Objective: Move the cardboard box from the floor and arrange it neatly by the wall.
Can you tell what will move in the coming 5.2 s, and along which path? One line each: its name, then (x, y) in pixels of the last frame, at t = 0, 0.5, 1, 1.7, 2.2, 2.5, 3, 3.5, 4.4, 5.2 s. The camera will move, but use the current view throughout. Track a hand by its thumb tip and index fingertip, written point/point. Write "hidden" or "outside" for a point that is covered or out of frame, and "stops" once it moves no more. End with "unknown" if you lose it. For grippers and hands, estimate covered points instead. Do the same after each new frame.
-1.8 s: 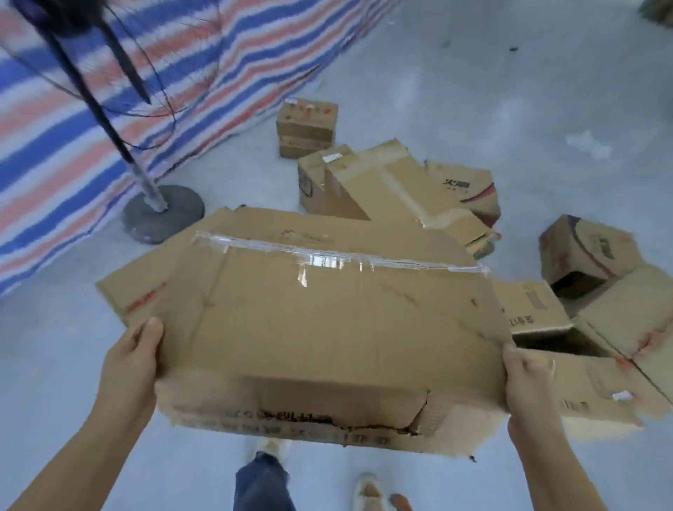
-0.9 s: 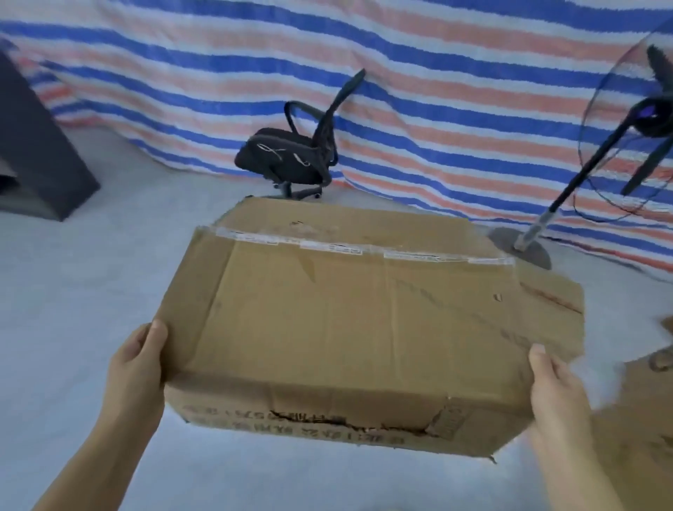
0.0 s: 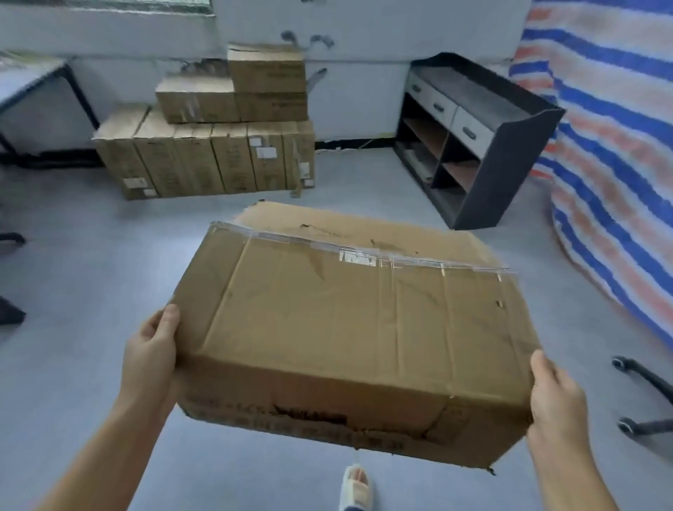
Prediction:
wide cardboard box with clear tape: (355, 332) (244, 236) (179, 156) (168, 92) (143, 66) (150, 56) (177, 49) (189, 63) (184, 58) (184, 58)
left hand: (174, 307)/(193, 308) (89, 262)/(107, 259) (53, 154)/(67, 155) (82, 85)/(89, 86) (67, 51)/(74, 53) (81, 42)/(86, 42) (125, 40)/(130, 40) (146, 66)/(145, 77) (149, 55)/(141, 56) (152, 38)/(157, 34)
right hand: (540, 353)/(520, 375) (355, 198)/(348, 209) (273, 140)/(265, 148) (229, 74)/(225, 83) (199, 55)/(195, 63) (200, 45)/(195, 49) (218, 43)/(216, 47) (222, 68)/(224, 81) (212, 56)/(219, 60) (166, 55)/(176, 48)

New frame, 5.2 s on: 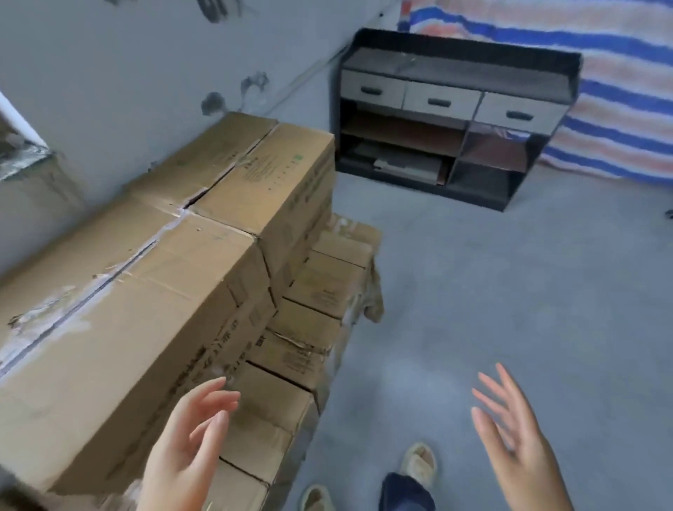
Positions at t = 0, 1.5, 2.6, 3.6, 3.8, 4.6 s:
left hand: (229, 412)/(239, 384) outside outside outside outside outside

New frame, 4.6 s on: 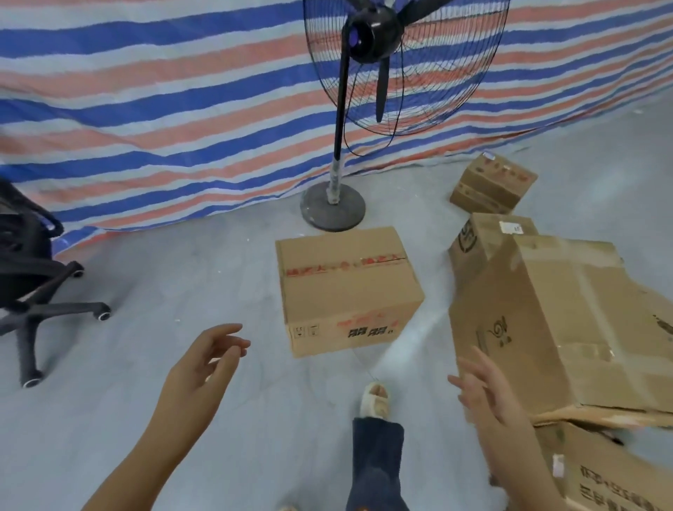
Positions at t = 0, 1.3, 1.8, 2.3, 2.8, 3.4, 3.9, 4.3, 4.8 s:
cardboard box with red-printed tape: (347, 290) (342, 280) (321, 290) (242, 313) outside outside hidden hidden hidden
left hand: (234, 354)/(245, 336) (282, 297)/(275, 301) (232, 282)/(230, 290) (140, 404)/(150, 413) outside unknown
right hand: (465, 380)/(467, 348) (412, 281)/(413, 284) (382, 241)/(385, 249) (305, 210)/(311, 224) (94, 337)/(126, 343) outside unknown

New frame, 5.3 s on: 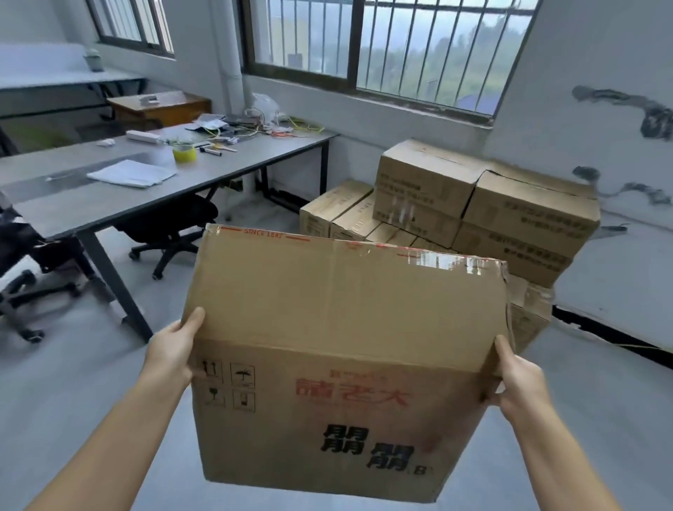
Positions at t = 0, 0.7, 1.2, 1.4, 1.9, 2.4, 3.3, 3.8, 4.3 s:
cardboard box with red-printed tape: (342, 358) (305, 220) (300, 195) (300, 190) (326, 197) (324, 200) (327, 197) (350, 197) (361, 187)
left hand: (202, 305)/(205, 312) (216, 154)/(218, 159) (247, 137)/(244, 141) (256, 135)/(253, 142) (300, 161)/(300, 163) (299, 168)/(288, 172) (267, 157)/(265, 160) (297, 142)/(298, 142) (317, 140)/(318, 141)
right hand: (492, 334)/(483, 352) (381, 155)/(375, 164) (366, 125)/(363, 134) (364, 117)/(362, 128) (358, 143)/(362, 140) (347, 155)/(361, 151) (329, 150)/(338, 152) (345, 164)/(355, 169) (365, 160)/(372, 172)

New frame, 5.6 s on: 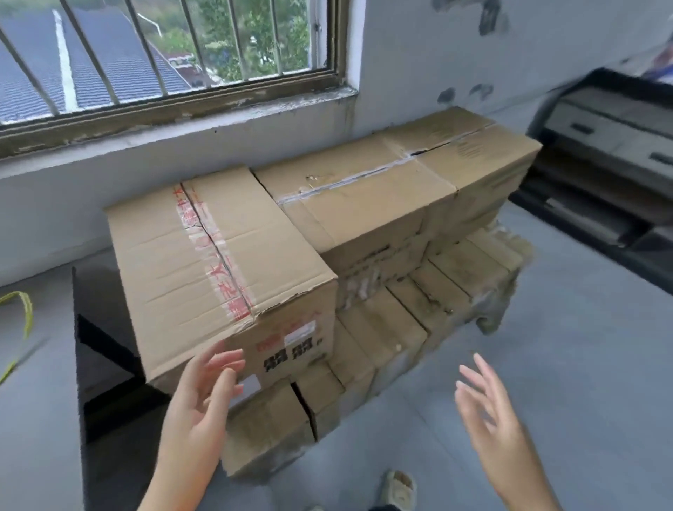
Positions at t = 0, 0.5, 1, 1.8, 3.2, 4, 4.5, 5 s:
right hand: (462, 400)/(473, 356) outside unknown

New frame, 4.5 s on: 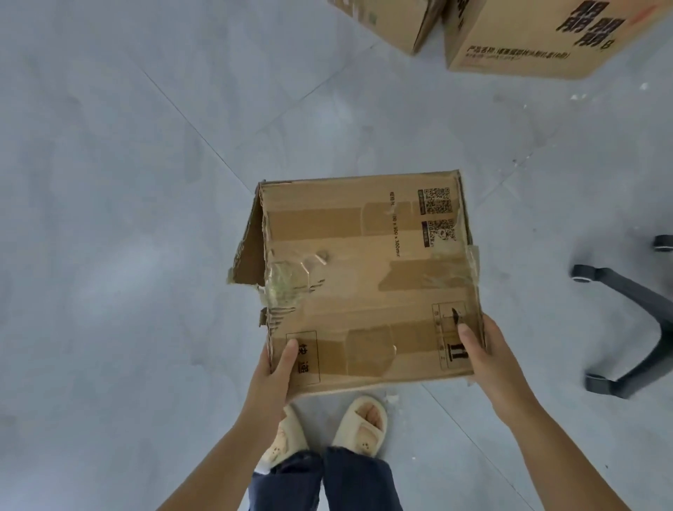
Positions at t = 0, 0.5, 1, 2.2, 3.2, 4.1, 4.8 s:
small SF cardboard box with loose flap: (366, 282) (234, 280) hidden hidden hidden hidden hidden
left hand: (292, 340)/(293, 330) outside unknown
right hand: (458, 322)/(459, 307) (347, 360)/(360, 315) unknown

